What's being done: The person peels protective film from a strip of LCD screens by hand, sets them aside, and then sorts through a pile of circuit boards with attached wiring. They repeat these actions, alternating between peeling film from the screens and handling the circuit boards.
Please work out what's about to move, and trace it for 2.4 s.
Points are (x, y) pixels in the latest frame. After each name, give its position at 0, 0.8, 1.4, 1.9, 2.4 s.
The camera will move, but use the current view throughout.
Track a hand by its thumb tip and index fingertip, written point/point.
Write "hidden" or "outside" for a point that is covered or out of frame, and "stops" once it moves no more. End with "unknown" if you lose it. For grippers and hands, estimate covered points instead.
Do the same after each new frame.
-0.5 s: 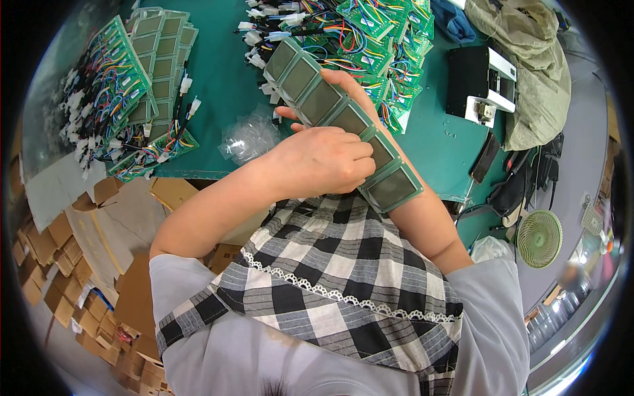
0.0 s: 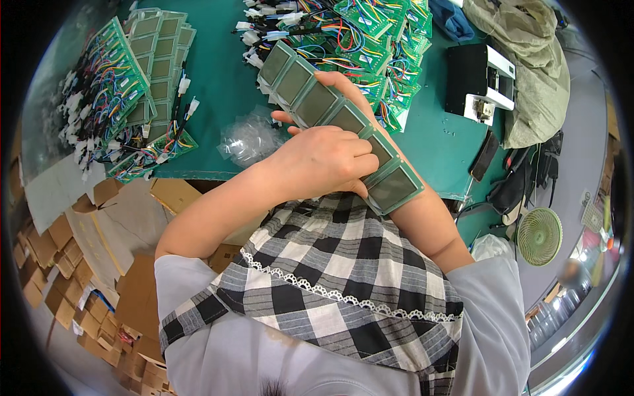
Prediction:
left hand: (360, 193)/(358, 169) (355, 177)/(349, 169) (355, 180)/(349, 170) (355, 175)/(346, 168) (357, 191)/(356, 167)
right hand: (327, 82)/(297, 81) (318, 73)/(284, 86) (322, 76)/(289, 83) (324, 78)/(300, 75) (326, 89)/(310, 73)

